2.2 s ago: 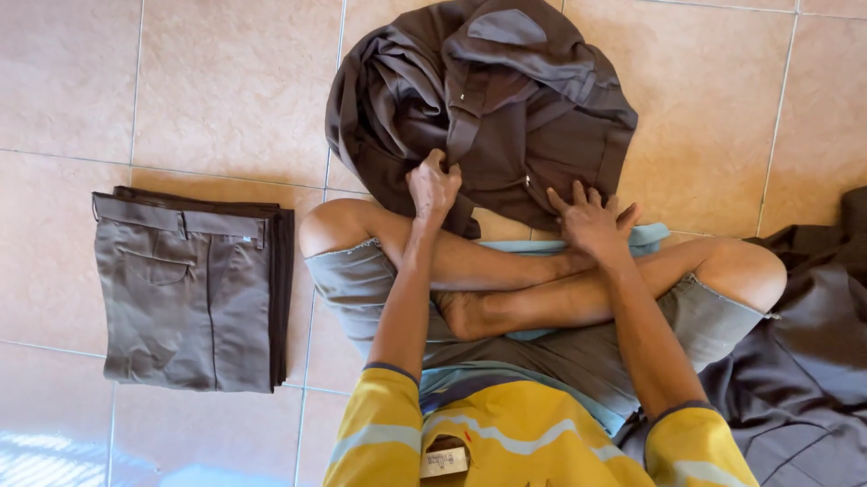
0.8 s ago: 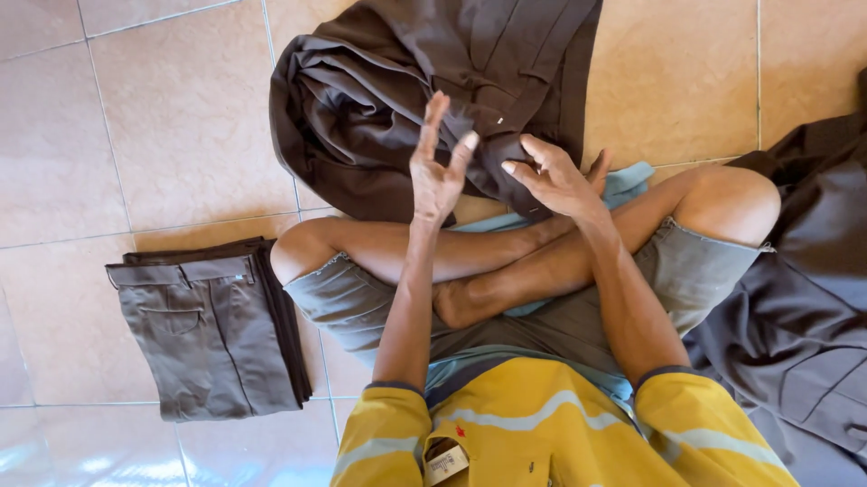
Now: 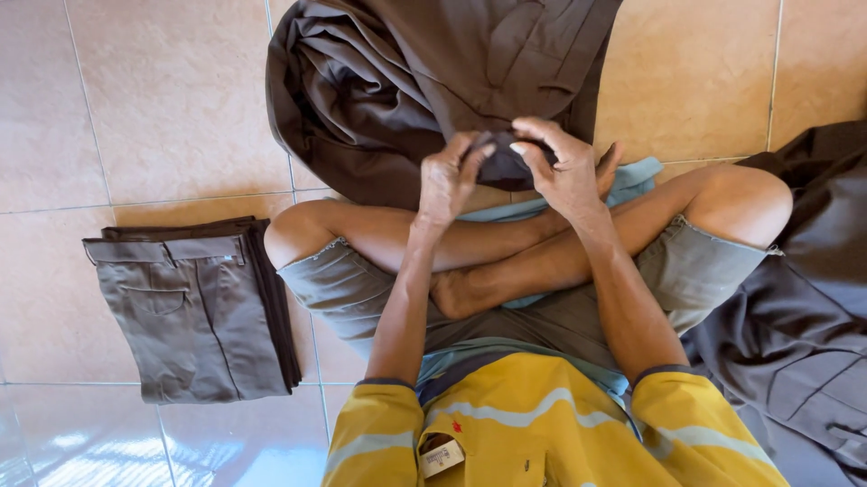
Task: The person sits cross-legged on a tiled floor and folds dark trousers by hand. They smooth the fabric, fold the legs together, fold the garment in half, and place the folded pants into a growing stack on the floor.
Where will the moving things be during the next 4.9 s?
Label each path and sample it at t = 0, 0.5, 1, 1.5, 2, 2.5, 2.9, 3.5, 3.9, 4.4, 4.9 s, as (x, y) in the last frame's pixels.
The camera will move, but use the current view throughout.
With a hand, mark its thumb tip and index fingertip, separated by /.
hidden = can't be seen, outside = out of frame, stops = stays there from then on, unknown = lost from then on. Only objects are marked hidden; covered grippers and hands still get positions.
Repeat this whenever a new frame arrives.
dark brown trousers: (436, 88) (421, 93) (426, 87) (441, 86) (447, 76) (455, 78) (429, 74) (458, 80) (501, 39) (534, 44) (546, 47)
left hand: (484, 150)/(480, 138) (344, 124)/(350, 131) (327, 108)/(324, 108) (501, 107)/(497, 104) (502, 102)/(499, 84) (531, 130)/(538, 109) (467, 115)/(455, 105) (507, 109)/(498, 97) (346, 100)/(328, 106) (276, 137)/(261, 143) (277, 148)/(267, 147)
right hand: (518, 144)/(524, 115) (564, 191)/(570, 162) (550, 151)/(555, 149) (538, 169)/(535, 103) (548, 140)/(552, 138) (555, 134)/(549, 127) (506, 190)/(512, 185) (438, 166)/(420, 137) (572, 114)/(567, 83) (643, 111)/(651, 93) (561, 87)/(573, 75)

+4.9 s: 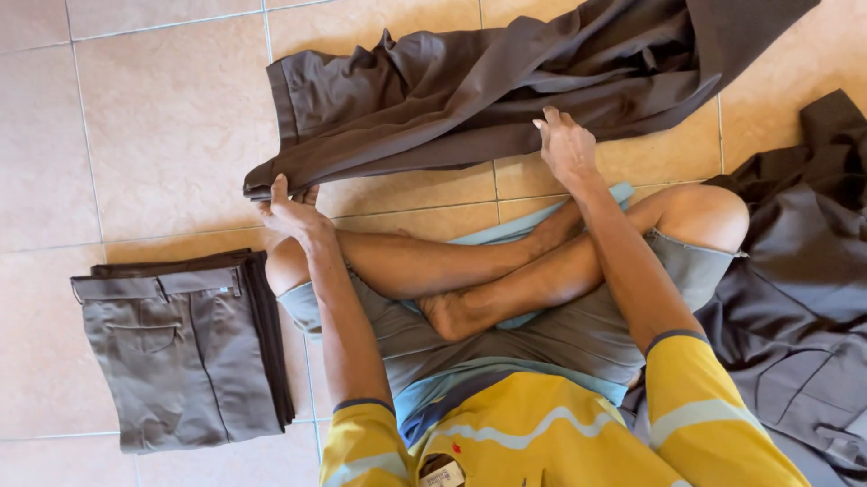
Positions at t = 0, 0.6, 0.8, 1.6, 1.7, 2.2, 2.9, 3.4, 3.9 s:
dark brown trousers: (522, 88) (515, 89) (513, 94) (500, 111) (501, 113) (504, 107) (508, 116) (463, 146) (454, 93)
left hand: (281, 181)/(270, 181) (273, 182)/(268, 187) (270, 184)/(262, 186) (266, 184)/(261, 196) (264, 183)/(260, 198) (266, 183)/(257, 190) (461, 173)/(415, 130) (341, 182)/(349, 140) (230, 121)/(233, 79)
right hand: (537, 122)/(547, 112) (552, 44)/(538, 36) (557, 124)/(545, 112) (536, 152)/(535, 151) (537, 158)/(537, 156) (556, 134)/(557, 139) (512, 139)/(508, 138) (501, 154)/(504, 147) (666, 44)/(648, 10)

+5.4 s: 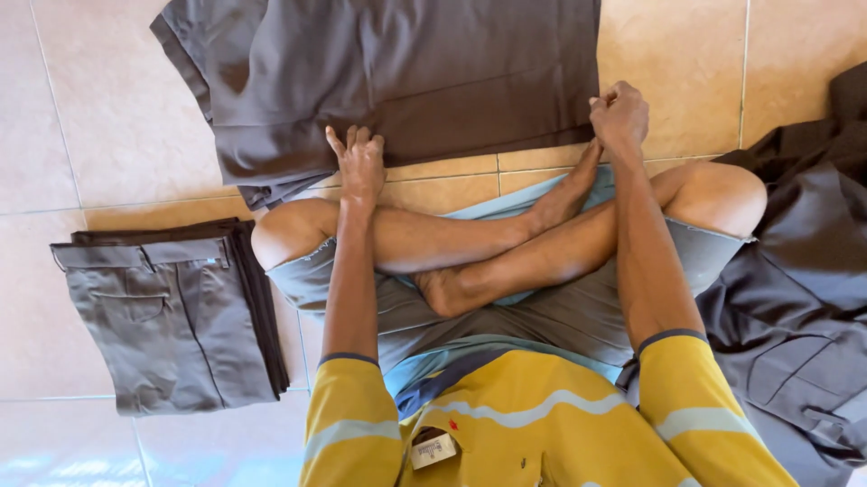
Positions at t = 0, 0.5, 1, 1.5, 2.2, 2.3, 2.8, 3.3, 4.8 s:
dark brown trousers: (400, 81) (395, 85) (409, 93) (413, 99) (399, 97) (403, 96) (381, 105) (416, 92) (448, 89)
left hand: (370, 157)/(379, 152) (382, 169)/(385, 154) (390, 161)/(388, 153) (388, 165)/(395, 165) (386, 169)/(398, 161) (388, 173)/(399, 147) (404, 172)/(404, 141) (402, 162)/(391, 130) (401, 145)/(393, 134)
right hand: (595, 101)/(604, 106) (592, 125)/(598, 122) (601, 105)/(616, 106) (604, 99)/(613, 111) (604, 96)/(616, 99) (611, 95)/(620, 94) (558, 93)/(576, 99) (607, 89)/(642, 74) (564, 95)/(593, 81)

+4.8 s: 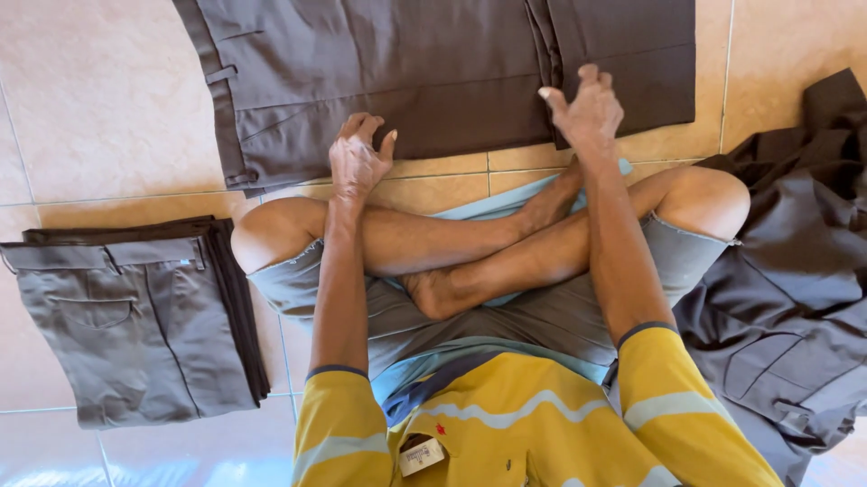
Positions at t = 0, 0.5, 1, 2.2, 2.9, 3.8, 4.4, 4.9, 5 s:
dark brown trousers: (440, 78) (436, 67) (426, 57) (402, 57) (424, 51) (441, 50) (438, 51) (430, 59) (425, 56)
left hand: (392, 136)/(383, 125) (392, 139)/(390, 129) (461, 118)/(444, 109) (409, 126)/(406, 92) (473, 131)/(477, 128) (433, 141)/(432, 141) (351, 122)/(347, 129) (347, 134)/(338, 141) (349, 137)/(340, 141)
right hand: (557, 89)/(587, 75) (552, 80)/(539, 70) (611, 76)/(640, 59) (591, 80)/(599, 81) outside (558, 70)/(560, 78) (535, 79)/(549, 80) (520, 84)/(558, 53) (493, 87)/(519, 45)

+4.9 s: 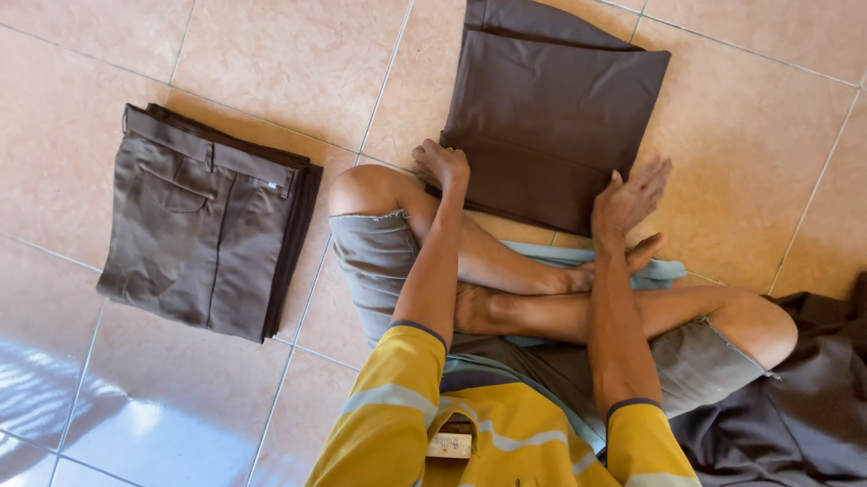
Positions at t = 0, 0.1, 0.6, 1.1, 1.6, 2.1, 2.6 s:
dark brown trousers: (549, 119) (548, 114) (550, 116) (537, 108) (551, 57) (559, 120) (560, 105)
left hand: (450, 149)/(439, 151) (449, 152)/(440, 152) (468, 140)/(441, 142) (477, 80)/(469, 64) (589, 91)/(591, 93) (529, 206)/(532, 176) (517, 208)/(523, 179)
right hand: (614, 170)/(658, 158) (596, 162)/(632, 138) (567, 170)/(599, 144) (574, 173)/(608, 150) (638, 168)/(625, 168) (588, 186)/(597, 191) (593, 186)/(594, 194)

